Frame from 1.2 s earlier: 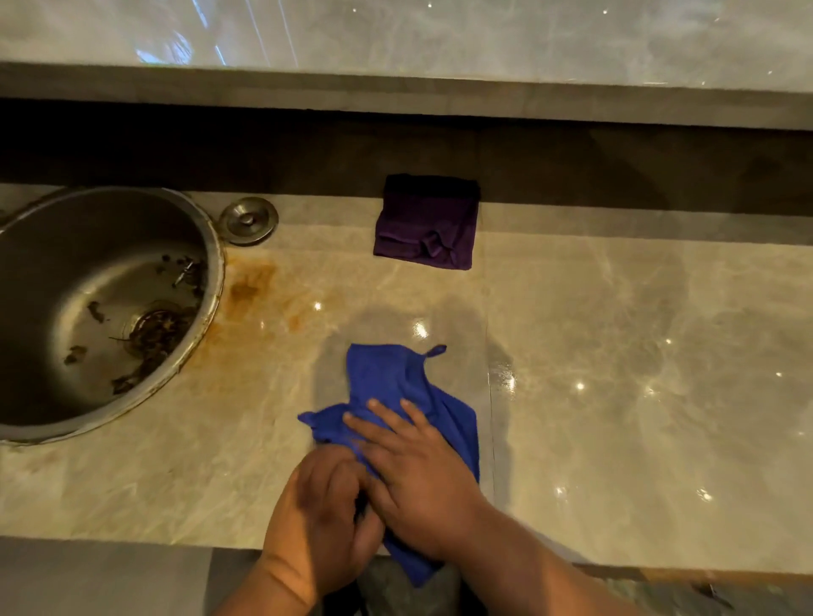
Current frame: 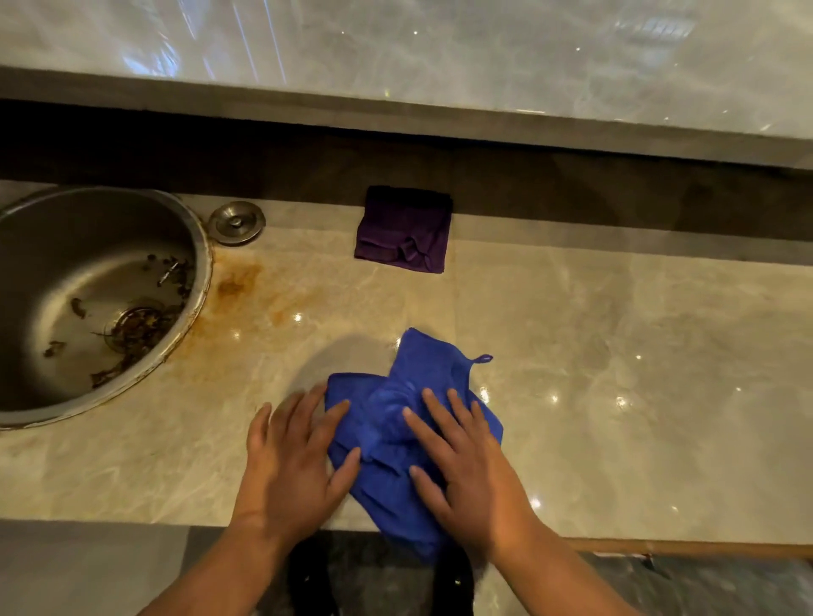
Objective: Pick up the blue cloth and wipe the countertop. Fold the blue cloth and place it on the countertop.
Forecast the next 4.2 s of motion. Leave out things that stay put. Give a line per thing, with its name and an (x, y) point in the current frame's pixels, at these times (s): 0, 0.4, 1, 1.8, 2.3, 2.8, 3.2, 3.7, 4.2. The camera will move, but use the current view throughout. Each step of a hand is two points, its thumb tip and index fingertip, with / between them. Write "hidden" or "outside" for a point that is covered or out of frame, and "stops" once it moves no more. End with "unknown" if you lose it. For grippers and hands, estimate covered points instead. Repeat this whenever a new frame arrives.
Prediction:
blue cloth: (406, 434) (422, 441) (398, 416) (436, 322) (457, 323) (474, 373) (528, 322) (510, 250) (506, 253)
left hand: (350, 451)/(335, 409) (391, 413)/(362, 378) (328, 410)/(329, 393) (282, 279)/(281, 254) (318, 260)/(283, 285) (446, 318)/(460, 287) (500, 320)/(507, 314) (493, 247)/(473, 221) (489, 271)/(475, 258)
right hand: (417, 464)/(417, 405) (468, 466)/(504, 503) (482, 412)/(491, 419) (584, 323)/(585, 270) (586, 283)/(596, 320) (505, 342)/(486, 296) (560, 313)/(545, 286) (536, 248)/(545, 218) (510, 267)/(510, 261)

